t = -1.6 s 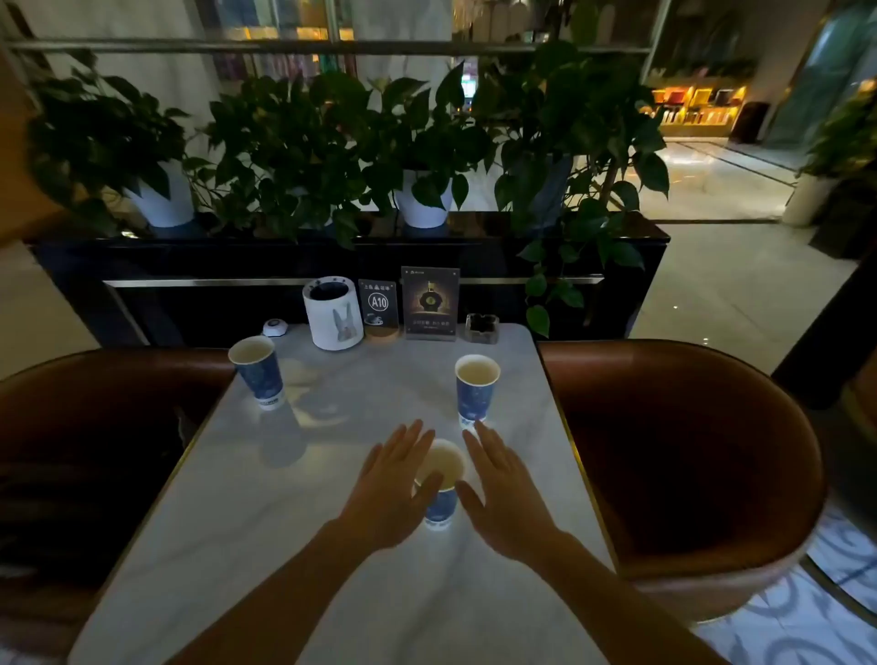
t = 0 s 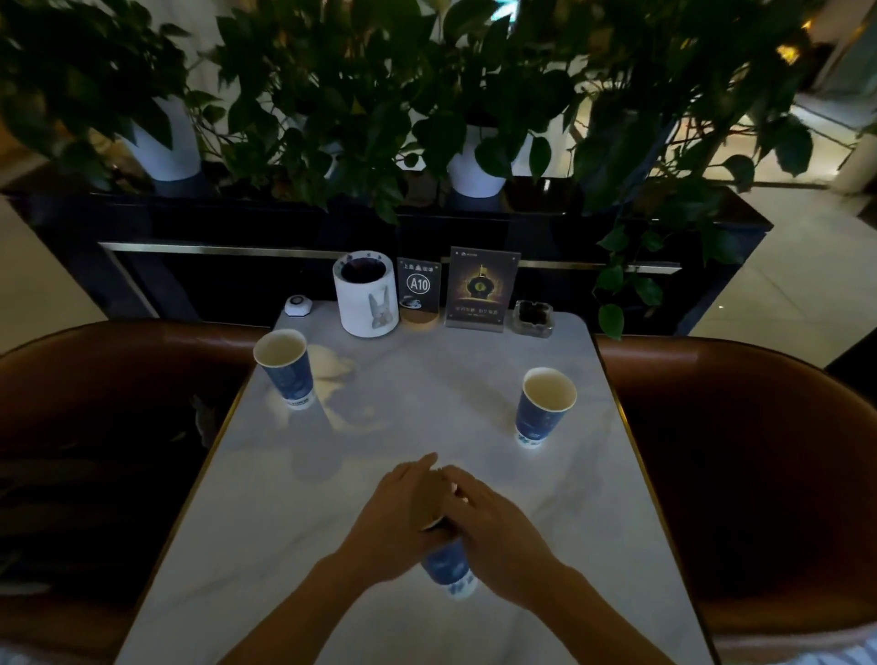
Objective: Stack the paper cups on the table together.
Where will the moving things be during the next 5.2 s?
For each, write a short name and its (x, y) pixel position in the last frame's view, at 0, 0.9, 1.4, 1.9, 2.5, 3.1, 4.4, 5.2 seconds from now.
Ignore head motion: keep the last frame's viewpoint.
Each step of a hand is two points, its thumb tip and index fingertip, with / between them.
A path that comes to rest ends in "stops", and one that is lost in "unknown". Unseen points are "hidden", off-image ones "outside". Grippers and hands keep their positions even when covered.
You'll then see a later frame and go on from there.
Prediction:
blue paper cup: (444, 546) (425, 467) (421, 460) (387, 487) (291, 494) (246, 492) (266, 446) (314, 424)
blue paper cup: (543, 406) (543, 406) (547, 403) (524, 437) (436, 495) (323, 503) (269, 464) (318, 439)
blue paper cup: (286, 367) (286, 367) (286, 367) (286, 367) (286, 367) (286, 367) (286, 367) (301, 355)
left hand: (468, 528)/(440, 452) (401, 435)/(393, 429) (385, 430)/(384, 424) (343, 453)/(347, 447) (236, 471)/(255, 473) (210, 463)/(225, 454) (281, 425)/(291, 416) (308, 360)/(309, 332)
right hand: (437, 550)/(430, 504) (525, 445)/(555, 431) (515, 430)/(546, 411) (502, 477)/(528, 457) (444, 541)/(468, 502) (338, 545)/(358, 496) (257, 504)/(287, 447) (308, 476)/(342, 428)

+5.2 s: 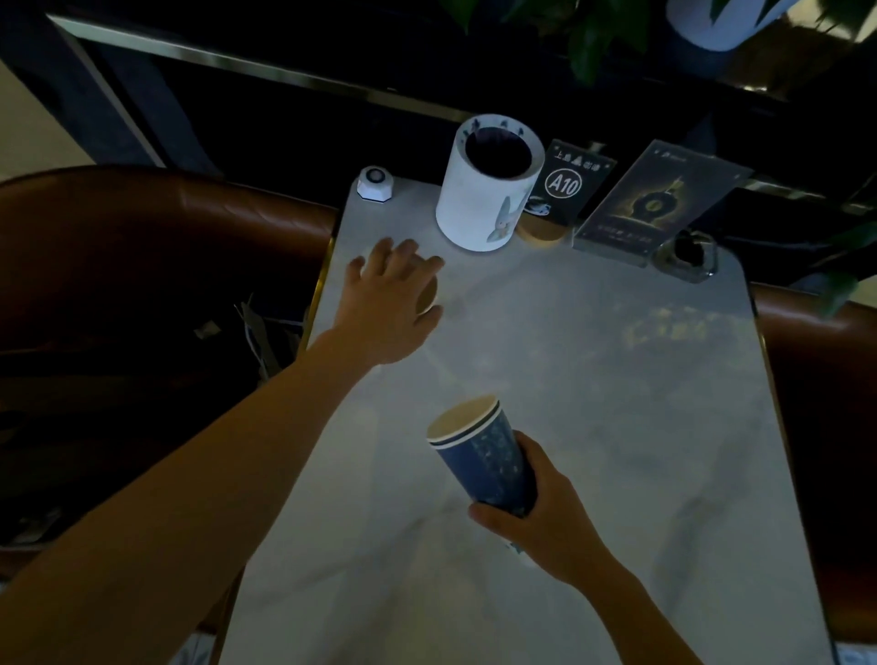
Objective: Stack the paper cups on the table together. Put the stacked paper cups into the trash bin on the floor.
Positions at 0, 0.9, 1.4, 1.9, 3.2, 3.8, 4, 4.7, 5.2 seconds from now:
blue paper cup: (469, 428) (493, 479) (451, 543) (438, 588) outside outside outside hidden hidden
blue paper cup: (488, 463) (514, 522) (486, 586) (467, 643) outside outside outside hidden hidden
blue paper cup: (415, 292) (356, 420) (386, 509) (433, 555) outside outside outside outside outside
left hand: (438, 311)/(435, 262) (277, 396)/(285, 359) (337, 473)/(348, 426) (436, 569)/(452, 515) outside outside outside outside outside
right hand: (469, 507)/(498, 430) (498, 579)/(530, 493) (466, 648)/(491, 539) outside/(462, 606) outside outside outside outside outside

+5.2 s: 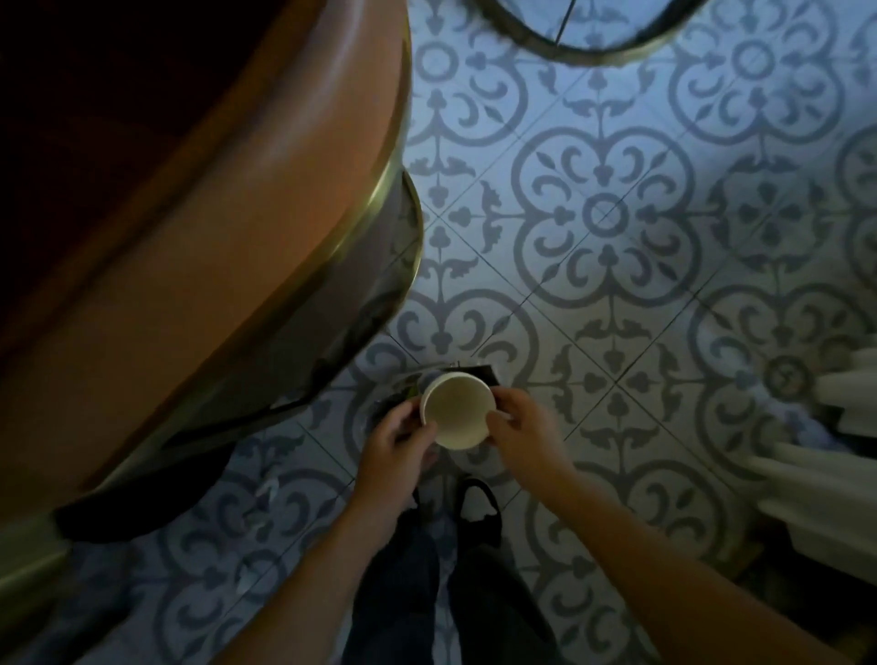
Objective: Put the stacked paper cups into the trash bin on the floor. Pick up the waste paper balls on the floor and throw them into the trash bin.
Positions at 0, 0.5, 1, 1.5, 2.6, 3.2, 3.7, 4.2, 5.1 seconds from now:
blue paper cup: (458, 410) (476, 426) (475, 401) (463, 389) (463, 389) hidden hidden hidden hidden
crumpled white paper ball: (245, 579) (245, 579) (245, 579) (245, 579) (245, 579) (245, 579) (243, 573) (243, 574) (221, 581)
left hand: (434, 423)/(429, 401) (465, 426)/(457, 406) (470, 409)/(460, 396) (415, 482)/(412, 461) outside (166, 582)/(154, 561) (239, 580)/(227, 558) (251, 581)/(237, 562) (211, 566)/(219, 578)
right hand: (491, 412)/(480, 394) (501, 412)/(483, 407) (487, 410)/(490, 376) (485, 457)/(486, 460) (210, 641)/(203, 619) (229, 532)/(207, 523) (252, 527)/(238, 521) (254, 530)/(237, 529) (272, 532)/(252, 523)

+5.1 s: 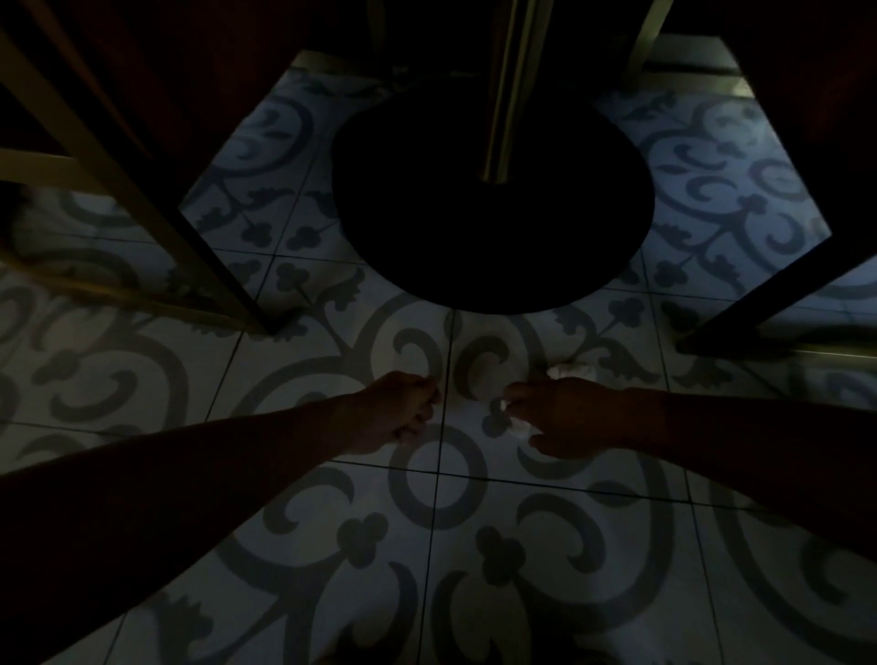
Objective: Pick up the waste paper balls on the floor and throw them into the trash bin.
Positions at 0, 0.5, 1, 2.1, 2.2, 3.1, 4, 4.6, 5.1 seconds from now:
crumpled white paper ball: (420, 412) (417, 393) (422, 401) (438, 424) (441, 423) (444, 423) (442, 407) (444, 406) (492, 398)
crumpled white paper ball: (515, 417) (508, 413) (466, 393) (449, 402) (454, 401) (448, 409) (445, 394) (448, 391) (495, 383)
crumpled white paper ball: (573, 372) (573, 372) (573, 372) (573, 372) (573, 372) (573, 372) (555, 391) (580, 414) (609, 385)
left hand: (434, 381)/(436, 403) (419, 336)/(444, 385) (413, 339)/(449, 387) (466, 369)/(478, 399) (467, 369)/(478, 402) (472, 386)/(472, 411) (453, 349)/(481, 396) (454, 345)/(487, 395) (507, 336)/(536, 385)
right hand: (528, 436)/(503, 399) (528, 425)/(495, 393) (515, 427)/(475, 378) (495, 451)/(450, 399) (502, 448)/(457, 398) (518, 448)/(473, 407) (561, 393)/(548, 380) (598, 408)/(581, 408) (605, 395)/(604, 373)

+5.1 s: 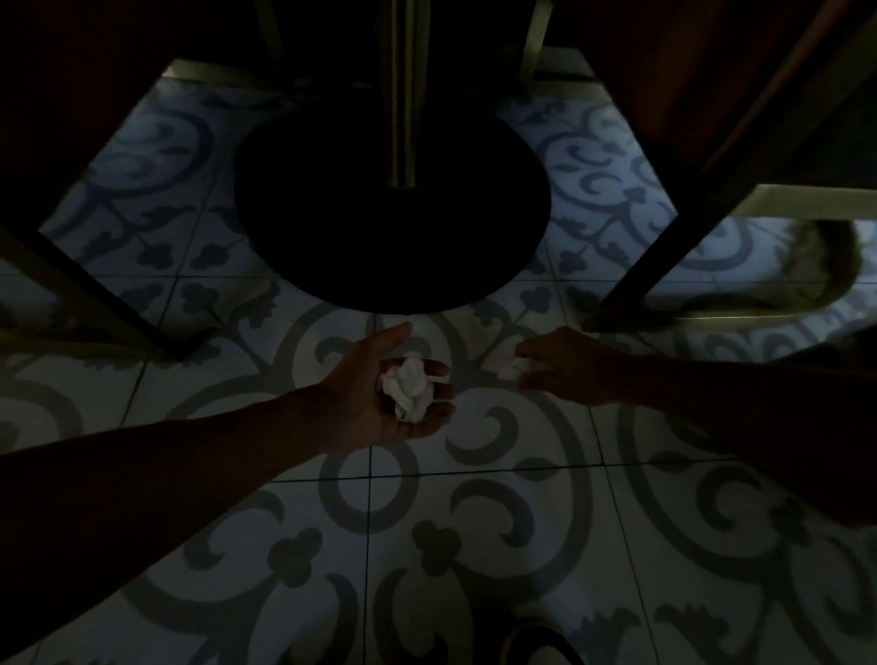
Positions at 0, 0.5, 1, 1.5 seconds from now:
crumpled white paper ball: (407, 394) (527, 369) (741, 335) outside
crumpled white paper ball: (411, 378) (538, 361) (759, 327) outside
crumpled white paper ball: (518, 367) (652, 341) outside outside
left hand: (415, 332)/(448, 375) (540, 344)/(572, 348) (775, 307)/(789, 307) outside
right hand: (515, 377)/(514, 358) (626, 357)/(632, 346) outside outside

